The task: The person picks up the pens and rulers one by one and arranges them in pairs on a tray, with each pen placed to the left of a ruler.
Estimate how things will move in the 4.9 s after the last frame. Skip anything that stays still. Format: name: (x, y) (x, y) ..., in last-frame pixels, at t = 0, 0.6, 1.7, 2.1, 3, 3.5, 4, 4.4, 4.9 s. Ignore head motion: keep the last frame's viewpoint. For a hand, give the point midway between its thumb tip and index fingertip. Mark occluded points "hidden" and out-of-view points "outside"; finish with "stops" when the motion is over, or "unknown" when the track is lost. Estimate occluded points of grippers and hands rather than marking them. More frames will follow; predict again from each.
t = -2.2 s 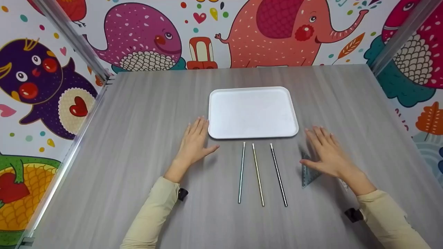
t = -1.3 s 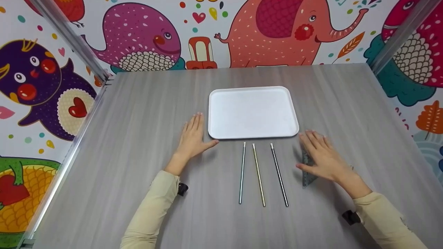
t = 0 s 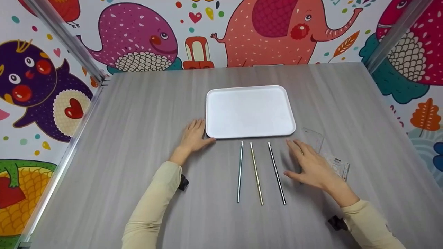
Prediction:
right hand: (286, 159) (280, 164) (261, 167) (254, 170) (240, 189) (238, 193) (238, 194) (243, 194) (245, 193)

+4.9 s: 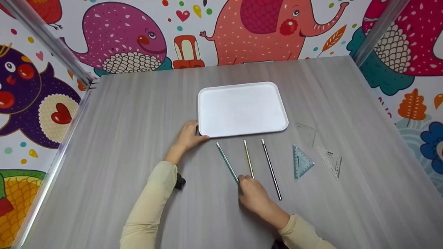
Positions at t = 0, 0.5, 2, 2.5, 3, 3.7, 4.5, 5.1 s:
light blue pencil: (232, 170) (234, 169) (223, 144) (223, 133) (223, 129) (221, 123) (216, 112) (214, 112)
right hand: (241, 191) (242, 190) (231, 165) (230, 155) (228, 148) (223, 141) (220, 130) (215, 128)

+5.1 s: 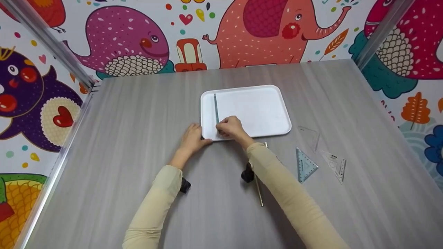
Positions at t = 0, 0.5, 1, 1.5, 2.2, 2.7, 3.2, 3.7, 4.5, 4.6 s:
right hand: (218, 131) (215, 132) (214, 132) (214, 132) (211, 132) (213, 130) (221, 127) (232, 128) (260, 146) (265, 148)

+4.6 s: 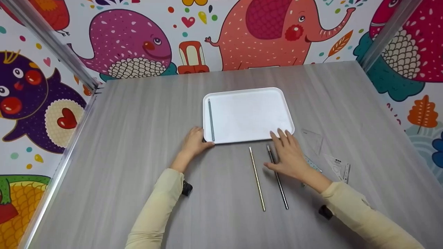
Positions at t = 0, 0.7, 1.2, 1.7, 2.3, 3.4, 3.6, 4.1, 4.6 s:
blue triangle ruler: (311, 164) (311, 164) (311, 164) (311, 164) (305, 168) (296, 170) (291, 166) (280, 160) (264, 154)
right hand: (267, 151) (288, 159) (294, 164) (307, 169) (306, 169) (303, 164) (300, 161) (291, 155) (273, 148)

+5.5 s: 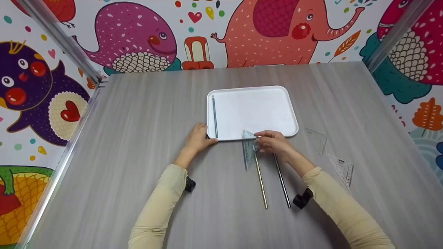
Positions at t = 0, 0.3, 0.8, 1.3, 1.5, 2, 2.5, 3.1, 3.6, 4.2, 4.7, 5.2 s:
blue triangle ruler: (249, 147) (247, 146) (243, 145) (240, 143) (239, 143) (238, 142) (236, 139) (236, 134) (235, 128) (234, 124) (233, 122) (230, 122)
right hand: (255, 141) (253, 141) (249, 139) (247, 138) (246, 138) (245, 138) (243, 136) (242, 130) (240, 126) (240, 121) stops

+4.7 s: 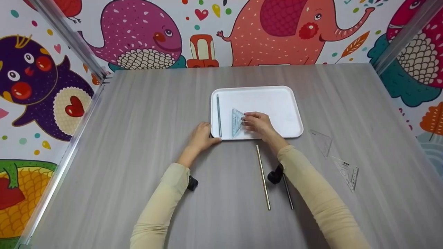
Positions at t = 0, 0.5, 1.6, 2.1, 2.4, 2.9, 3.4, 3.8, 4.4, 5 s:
blue triangle ruler: (237, 122) (234, 121) (232, 117) stops
right hand: (244, 120) (242, 119) (241, 115) (240, 112) (239, 112) (237, 113) (239, 110) (237, 118) (244, 137) (253, 152)

